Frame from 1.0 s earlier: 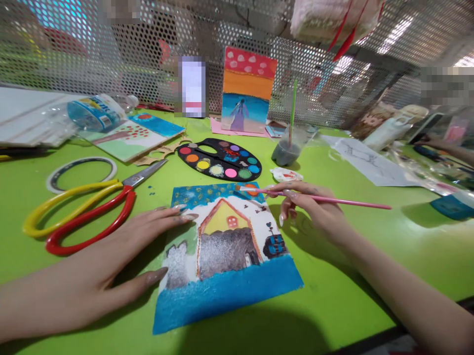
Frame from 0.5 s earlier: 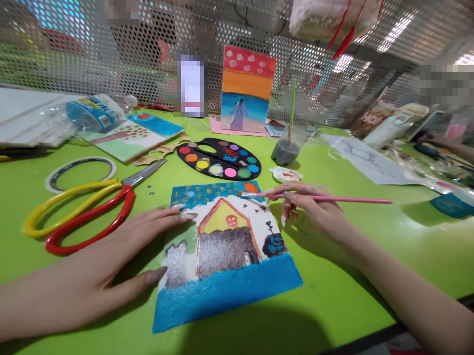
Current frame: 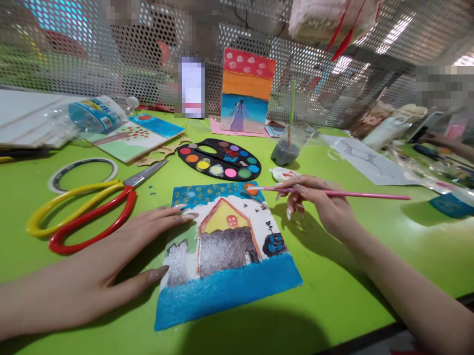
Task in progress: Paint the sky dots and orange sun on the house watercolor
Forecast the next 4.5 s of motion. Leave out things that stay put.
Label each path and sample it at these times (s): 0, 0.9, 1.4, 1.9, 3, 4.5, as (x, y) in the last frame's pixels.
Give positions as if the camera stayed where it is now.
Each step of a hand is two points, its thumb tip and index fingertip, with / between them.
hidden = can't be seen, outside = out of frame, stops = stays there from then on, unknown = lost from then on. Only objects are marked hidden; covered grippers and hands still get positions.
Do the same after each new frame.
pink paintbrush: (328, 193) (308, 200) (299, 196) (321, 193) (318, 190) (343, 177)
right hand: (290, 188)/(276, 191) (275, 192)/(259, 195) (272, 188)/(266, 211) (284, 181)/(265, 182) (284, 182)/(269, 189) (315, 167)/(302, 172)

